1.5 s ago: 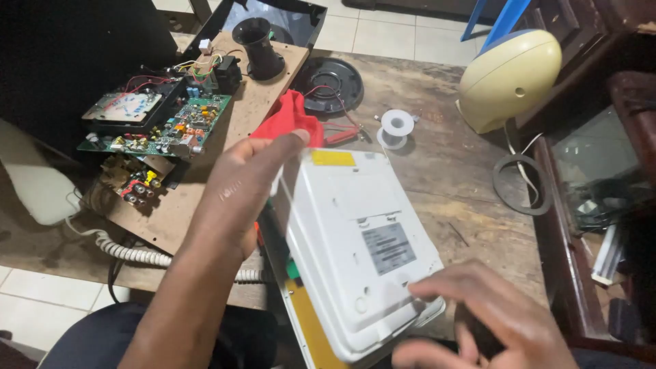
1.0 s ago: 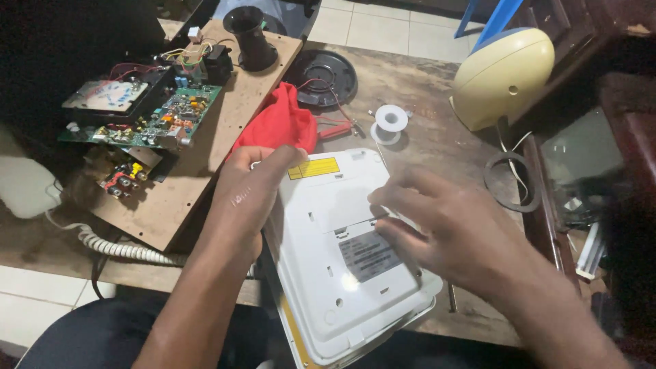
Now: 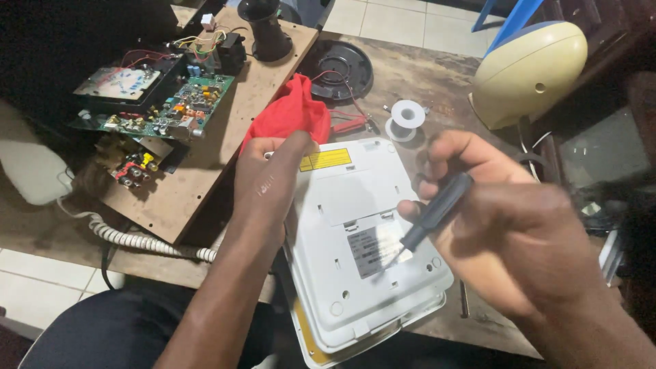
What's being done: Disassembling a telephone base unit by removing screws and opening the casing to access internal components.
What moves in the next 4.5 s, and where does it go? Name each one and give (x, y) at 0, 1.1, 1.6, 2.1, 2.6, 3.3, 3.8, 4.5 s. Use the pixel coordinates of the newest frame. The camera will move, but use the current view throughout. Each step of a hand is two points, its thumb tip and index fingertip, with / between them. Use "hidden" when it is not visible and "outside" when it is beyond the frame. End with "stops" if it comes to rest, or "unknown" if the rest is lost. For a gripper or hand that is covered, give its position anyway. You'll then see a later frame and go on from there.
white telephone back casing: (363, 240) (355, 237) (366, 227) (352, 234) (366, 227) (375, 230) (368, 228) (378, 230)
white battery cover: (357, 195) (357, 195) (361, 184) (369, 197) (455, 149) (454, 212) stops
black-handled screwdriver: (428, 218) (391, 240) (378, 254) (412, 212) (465, 159) hidden hidden (430, 181)
right hand: (471, 222)/(445, 160) (400, 258)/(427, 269) (374, 272)/(395, 251) (391, 243)/(398, 197) (453, 163)/(457, 153) unknown

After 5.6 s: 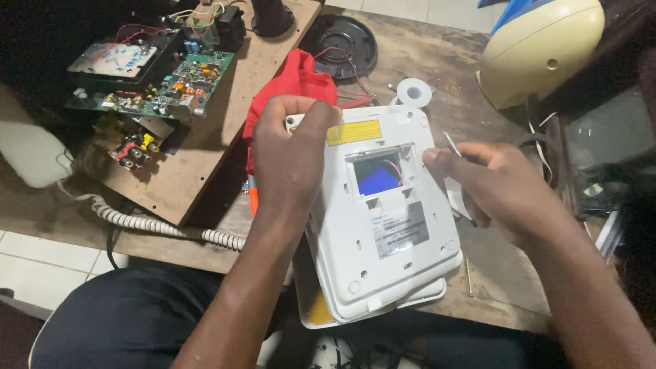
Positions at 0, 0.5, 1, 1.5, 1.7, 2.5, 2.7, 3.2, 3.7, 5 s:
white telephone back casing: (385, 207) (386, 205) (399, 191) (403, 170) (414, 157) (404, 117) (399, 110) (395, 106) stops
black-handled screwdriver: (461, 159) (473, 152) (504, 148) (516, 148) (518, 151) (523, 164) (538, 164) (332, 233) (345, 234) (507, 158)
left hand: (328, 114)/(323, 115) (323, 101)/(320, 116) (303, 94)/(318, 110) (284, 184)/(315, 99) (340, 201)/(354, 111) (320, 124)/(324, 96) (303, 124)/(307, 101) (326, 116)/(304, 108) (325, 113)/(306, 103) (311, 143)/(298, 119)
right hand: (434, 155)/(434, 168) (444, 162)/(436, 155) (491, 143)/(453, 121) (531, 168)/(475, 137) (528, 161)/(489, 147) (497, 168)/(498, 144) (484, 161)/(501, 167) (339, 252)/(331, 235) (328, 242)/(323, 238) (468, 157)/(464, 150)

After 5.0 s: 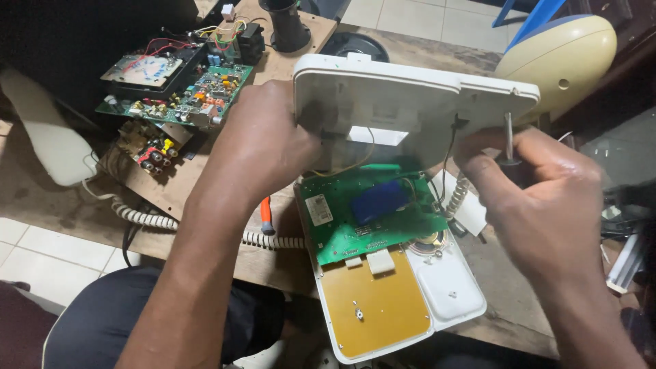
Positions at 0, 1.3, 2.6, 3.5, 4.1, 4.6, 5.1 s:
white telephone back casing: (404, 109) (422, 148) (446, 156) (457, 151) (460, 144) (453, 167) (488, 142)
black-handled screwdriver: (511, 162) (469, 213) (470, 220) (471, 223) (471, 217) (494, 203) (514, 190)
left hand: (319, 144)/(307, 121) (351, 174)/(318, 119) (353, 173)/(342, 120) (356, 174)/(347, 125) (377, 159)/(309, 125) (419, 239)/(436, 225) (439, 238)/(444, 199)
right hand: (473, 161)/(468, 154) (467, 232)/(446, 210) (462, 231)/(449, 224) (452, 221)/(450, 210) (453, 223)/(446, 219) (552, 240)/(539, 224) (505, 228)/(552, 259)

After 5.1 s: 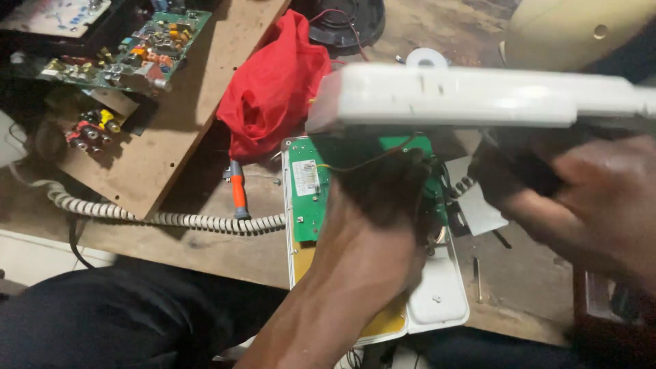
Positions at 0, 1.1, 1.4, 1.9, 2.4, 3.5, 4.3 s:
white telephone back casing: (477, 100) (395, 26) (404, 7) (402, 10) (399, 19) (387, 19) (366, 8)
telephone front casing with circuit boards: (371, 238) (359, 221) stops
black-handled screwdriver: (502, 154) (501, 142) (488, 152) (481, 138) (446, 227) (488, 220) (557, 36)
left hand: (417, 212)/(423, 167) (309, 15)/outside (325, 5)/outside (330, 5)/outside (327, 13)/(325, 15) (325, 18)/outside (281, 12)/outside
right hand: (491, 195)/(539, 226) (466, 148)/(490, 140) (453, 151)/(469, 159) (442, 142)/(472, 146) (431, 237)/(439, 209) (473, 225)/(475, 207) (514, 50)/(520, 45)

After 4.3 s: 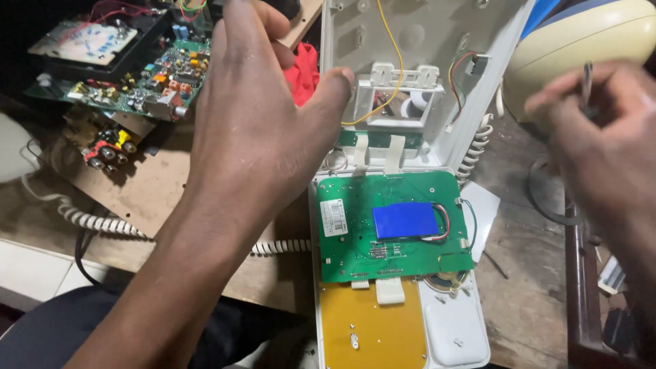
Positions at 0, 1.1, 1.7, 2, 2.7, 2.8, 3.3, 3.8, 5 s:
white telephone back casing: (415, 77) (413, 87) (411, 91) (401, 109) stops
telephone front casing with circuit boards: (398, 275) (398, 275) (398, 275) (407, 285) (404, 284) (406, 285) (412, 279) (416, 277) (410, 297)
black-handled screwdriver: (587, 103) (510, 146) (513, 153) (524, 188) (477, 188) (497, 180) (506, 171) (509, 178) (529, 211)
blue battery pack: (405, 220) (405, 220) (405, 220) (405, 220) (433, 188) (455, 184) (483, 190) (481, 185) (465, 180)
left hand: (334, 77)/(279, 37) (322, 134)/(310, 128) (328, 146)/(297, 145) (341, 226)/(307, 207) (339, 236)/(307, 200) (336, 237)/(313, 202) (411, 249)/(404, 232) (408, 241)/(408, 226) (339, 206)/(329, 188)
right hand: (545, 112)/(550, 106) (476, 156)/(482, 142) (478, 162)/(503, 127) (503, 205)/(510, 190) (441, 190)/(447, 189) (465, 185)/(465, 178) (486, 184)/(476, 199) (488, 193)/(507, 196) (491, 238)/(501, 223)

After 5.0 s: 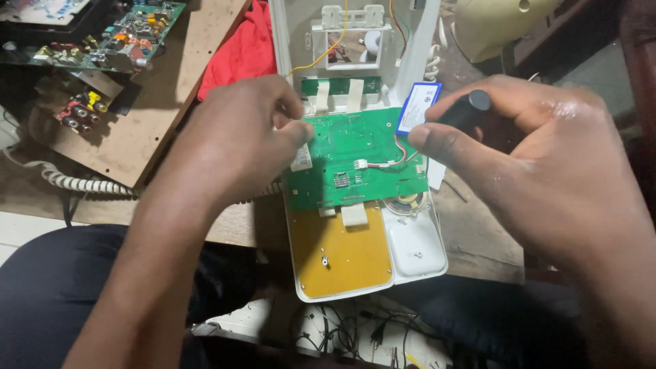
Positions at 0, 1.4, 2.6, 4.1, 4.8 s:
black-handled screwdriver: (459, 115) (343, 169) (305, 200) hidden hidden
left hand: (298, 138)/(290, 125) (289, 177)/(280, 180) (290, 178)/(282, 187) (291, 158)/(284, 182) (289, 156)/(284, 182)
right hand: (428, 144)/(439, 132) (317, 190)/(329, 170) (297, 211)/(316, 184) (305, 206)/(342, 189) (293, 201)/(347, 178)

